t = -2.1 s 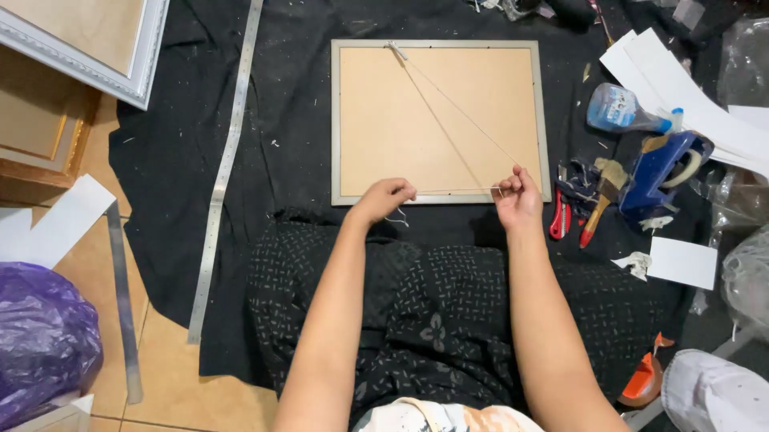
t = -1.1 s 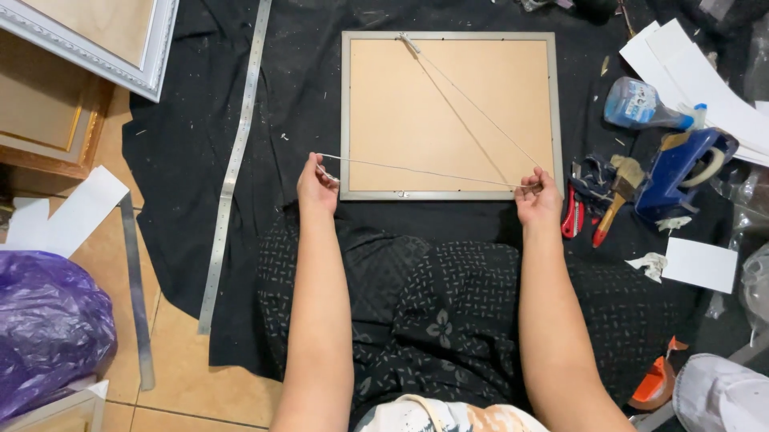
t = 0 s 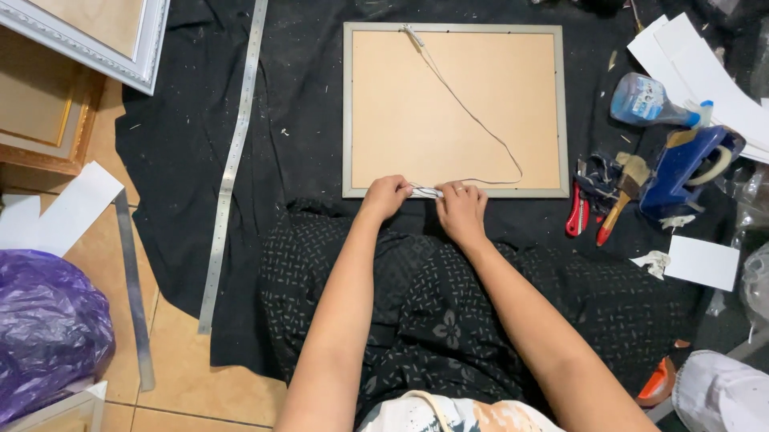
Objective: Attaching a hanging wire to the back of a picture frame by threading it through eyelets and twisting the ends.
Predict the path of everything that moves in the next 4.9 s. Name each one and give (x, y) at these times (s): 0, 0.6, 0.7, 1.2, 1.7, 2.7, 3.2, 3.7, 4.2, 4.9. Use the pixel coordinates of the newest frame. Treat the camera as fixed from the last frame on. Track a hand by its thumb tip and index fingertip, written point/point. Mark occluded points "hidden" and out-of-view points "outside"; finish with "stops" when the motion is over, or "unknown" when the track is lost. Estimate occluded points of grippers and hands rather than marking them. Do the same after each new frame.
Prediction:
left hand: (410, 190)/(407, 192) (394, 186)/(397, 181) (399, 191)/(401, 183) (406, 198)/(405, 192) (409, 200)/(408, 195) (407, 201)/(407, 193) (410, 202)/(409, 194) (406, 183)/(402, 183) (405, 184)/(402, 184) (404, 140)/(411, 136)
right hand: (438, 199)/(438, 189) (540, 151)/(541, 149) (517, 151)/(515, 149) (446, 201)/(448, 198) (445, 202)/(446, 199) (424, 197)/(426, 196) (416, 196)/(419, 194) (435, 169)/(435, 173) (426, 163)/(431, 152) (435, 157)/(426, 164)

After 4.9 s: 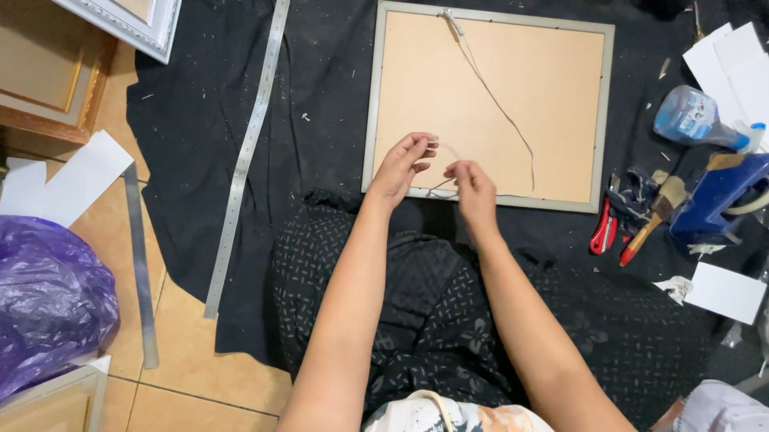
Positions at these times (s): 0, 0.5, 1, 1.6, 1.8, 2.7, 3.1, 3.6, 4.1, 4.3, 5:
thin grey hanging wire: (519, 138) (493, 168) (435, 151) (424, 167) (433, 192) (441, 197) (439, 198) (438, 203) (432, 176) (430, 179) (432, 164)
left hand: (427, 141)/(434, 136) (439, 185)/(439, 189) (416, 161)/(422, 166) (437, 214)/(435, 205) (361, 87)/(363, 80) (434, 177)/(429, 175) (437, 172)/(430, 161) (433, 170)/(434, 168) (430, 170)/(428, 164) (429, 171)/(428, 165) (426, 174)/(430, 175)
right hand: (459, 164)/(449, 170) outside (515, 170)/(536, 146) (445, 204)/(448, 210) (465, 192)/(466, 196) (465, 182)/(465, 185) (485, 166)/(491, 169) (491, 164)/(499, 170) (435, 209)/(429, 190) (431, 209)/(436, 206) (434, 164)/(438, 159)

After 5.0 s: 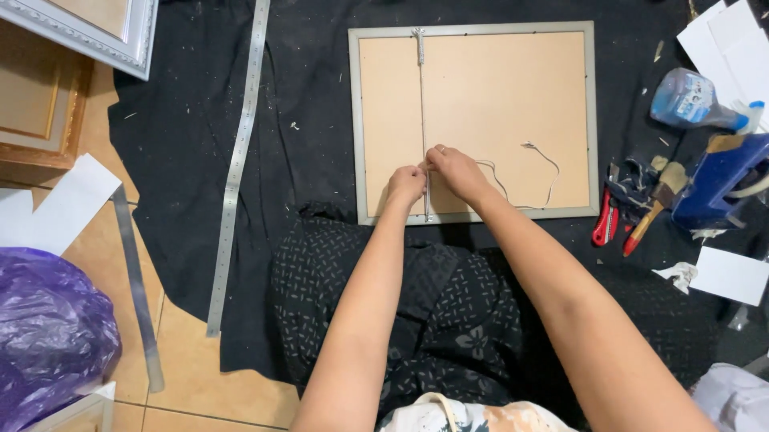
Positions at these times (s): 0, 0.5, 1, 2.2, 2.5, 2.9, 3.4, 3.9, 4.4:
left hand: (422, 178)/(426, 178) (426, 180)/(427, 178) (417, 171)/(417, 168) (416, 176)/(419, 174) (417, 176)/(418, 175) (416, 175)/(418, 174) (415, 178)/(418, 175) (409, 177)/(414, 173) (409, 170)/(413, 170)
right hand: (428, 168)/(431, 163) (429, 162)/(436, 160) (428, 180)/(428, 177) (424, 190)/(419, 185) (419, 192)/(419, 188) (422, 188)/(421, 186) (421, 185)/(427, 188) (500, 147)/(493, 154) (528, 98)/(505, 92)

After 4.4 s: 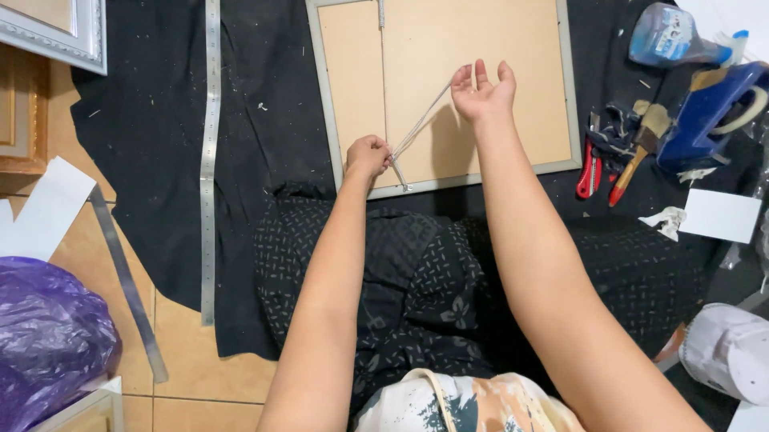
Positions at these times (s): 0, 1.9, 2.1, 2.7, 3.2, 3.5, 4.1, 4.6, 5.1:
thin grey hanging wire: (399, 144) (403, 150) (405, 153) (398, 158) (398, 158) (399, 155) (408, 162) (414, 153) (409, 160)
left hand: (386, 152)/(389, 152) (393, 153)/(394, 154) (395, 154)/(396, 155) (537, 214)/(531, 148) (537, 260)/(565, 220) (391, 143)/(390, 125) (391, 169)/(394, 171) (412, 163)/(405, 164) (401, 163)/(403, 159)
right hand: (503, 64)/(479, 60) (548, 48)/(537, 49) (537, 58)/(521, 48) (535, 90)/(522, 52) (499, 83)/(480, 73) (426, 144)/(425, 141) (418, 169)/(416, 164) (420, 168)/(419, 162) (502, 126)/(501, 122)

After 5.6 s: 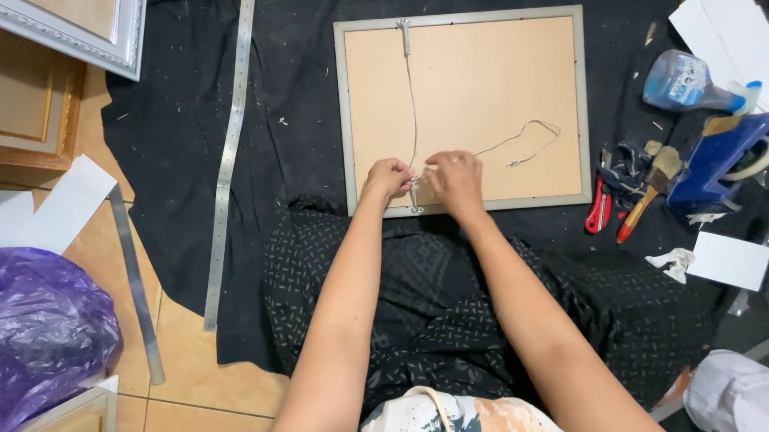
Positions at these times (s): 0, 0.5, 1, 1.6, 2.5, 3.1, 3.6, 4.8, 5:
right hand: (430, 172)/(430, 162) (416, 177)/(422, 175) (418, 176)/(424, 176) (419, 178)/(424, 179) (417, 180)/(414, 178) (418, 183)/(422, 183) (423, 185)/(426, 183) (451, 179)/(457, 178) (453, 181)/(458, 180)

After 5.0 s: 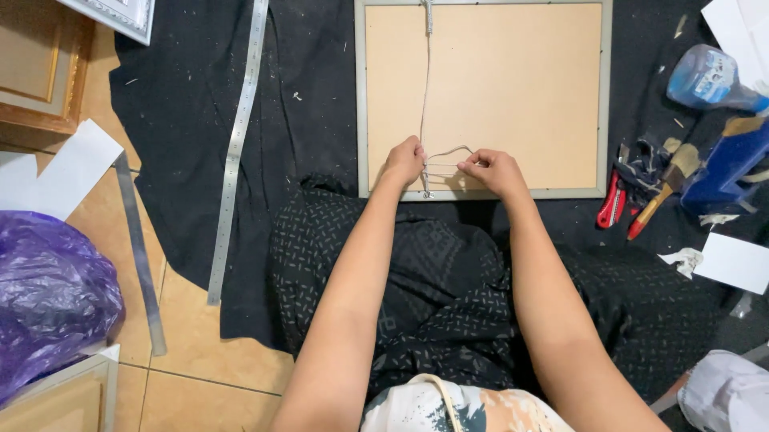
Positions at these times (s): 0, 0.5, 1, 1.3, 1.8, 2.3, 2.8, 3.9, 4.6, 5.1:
right hand: (463, 170)/(468, 169) (553, 123)/(562, 122) (424, 172)/(426, 165) (423, 172)/(428, 168) (431, 175)/(433, 173) (432, 176)/(434, 174) (432, 176)/(433, 174) (432, 173)/(430, 160) (424, 172)/(427, 171) (425, 173)/(420, 169)

